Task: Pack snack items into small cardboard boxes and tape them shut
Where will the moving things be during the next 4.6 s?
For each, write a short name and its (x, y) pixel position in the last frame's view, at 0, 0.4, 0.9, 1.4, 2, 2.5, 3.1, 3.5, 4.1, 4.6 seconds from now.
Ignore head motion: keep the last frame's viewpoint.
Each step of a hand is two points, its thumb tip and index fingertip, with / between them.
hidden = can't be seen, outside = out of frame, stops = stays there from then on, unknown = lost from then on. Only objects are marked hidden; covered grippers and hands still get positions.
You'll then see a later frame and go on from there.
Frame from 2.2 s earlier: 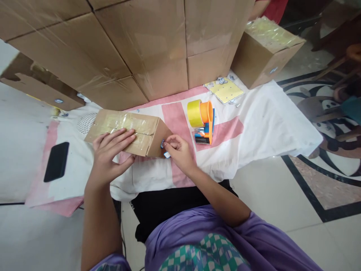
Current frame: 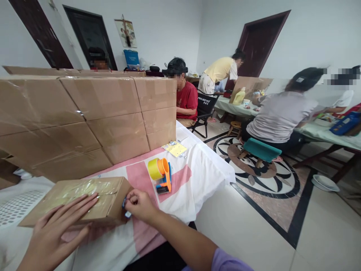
small blue and white sticker: (125, 202) (125, 202) (125, 201) (125, 203) (125, 203) (128, 206) (178, 145) stops
right hand: (124, 204)/(127, 201) (123, 202)/(127, 201) (125, 205)/(127, 201) (127, 205)/(128, 203) (125, 205)/(126, 203) (131, 209)/(131, 206) (177, 147)/(180, 146) (176, 147)/(179, 147) (178, 148)/(180, 148) (152, 182)/(147, 175)

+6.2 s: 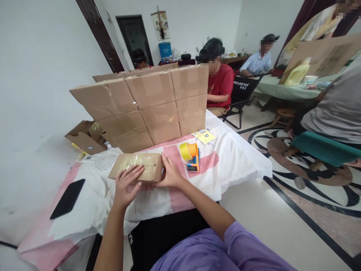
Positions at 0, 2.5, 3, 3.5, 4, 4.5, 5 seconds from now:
small taped cardboard box: (137, 167) (211, 112) stops
small cardboard box with flaps: (87, 138) (132, 169) (140, 165) (146, 163) (141, 162) (138, 164) (133, 165)
yellow snack box: hidden (65, 133) (68, 131) (71, 129) (134, 153) (133, 161) (133, 161)
left hand: (140, 181)/(145, 169) (93, 189)/(95, 189) unknown

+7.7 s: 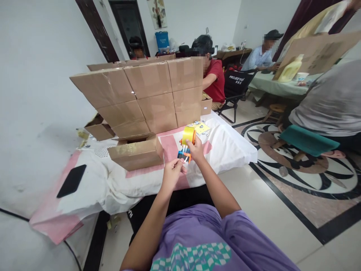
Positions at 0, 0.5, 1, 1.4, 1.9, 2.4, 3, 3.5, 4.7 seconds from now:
small cardboard box with flaps: (136, 152) (136, 152) (136, 152) (136, 152) (141, 150) (140, 153) (137, 149) (144, 143) (144, 143)
small blue and white sticker: hidden hidden hidden hidden hidden hidden hidden (202, 123) (189, 123)
strip of clear tape: hidden (185, 167) (170, 158) (159, 149) (143, 141) (137, 144) (137, 143) (140, 142) (140, 142)
left hand: (184, 159)/(186, 164) (182, 170)/(184, 175) (150, 162)/(151, 159) (151, 159)/(153, 154) (130, 140)/(128, 132) (138, 150)/(141, 143) (141, 160)/(144, 157) (175, 147)/(178, 145) (189, 122)/(188, 126)
right hand: (186, 138)/(186, 138) (193, 136)/(189, 141) (192, 134)/(190, 136) (167, 150)/(168, 145) (151, 133)/(155, 137) (142, 141)/(143, 140) (201, 120)/(199, 121) (200, 122)/(199, 124) (206, 123)/(205, 124)

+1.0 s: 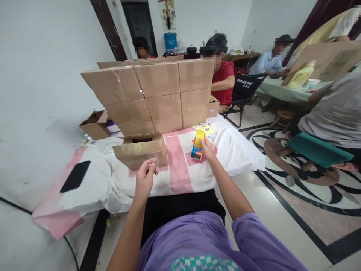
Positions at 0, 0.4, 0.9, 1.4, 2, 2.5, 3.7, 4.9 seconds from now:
small cardboard box with flaps: (141, 151) (141, 151) (145, 149) (145, 152) (143, 148) (150, 143) stops
small blue and white sticker: hidden hidden hidden hidden hidden (209, 125) (196, 124) hidden
strip of clear tape: (175, 160) (165, 151) (149, 141) (143, 143) (142, 142) (146, 141) stops
left hand: (155, 163)/(156, 159) (157, 160)/(158, 154) (136, 139)/(135, 130) (143, 149)/(146, 142) (146, 160)/(149, 157) (181, 149)/(185, 147) (196, 124)/(195, 128) (135, 140)/(129, 142)
right hand: (199, 137)/(196, 139) (173, 152)/(174, 146) (159, 134)/(162, 138) (147, 141)/(148, 140) (207, 122)/(205, 123) (207, 124)/(206, 126) (214, 126)/(214, 127) (186, 142)/(186, 145)

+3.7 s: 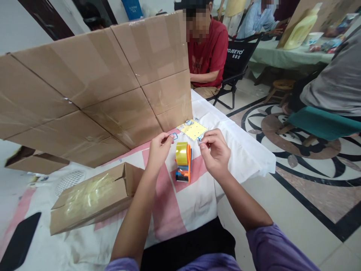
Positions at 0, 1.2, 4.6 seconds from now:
small cardboard box with flaps: (37, 161) (37, 161) outside
left hand: (173, 136)/(173, 142) (66, 199)/(62, 199) outside
right hand: (201, 143)/(200, 146) (163, 171)/(164, 173) (124, 190)/(111, 158)

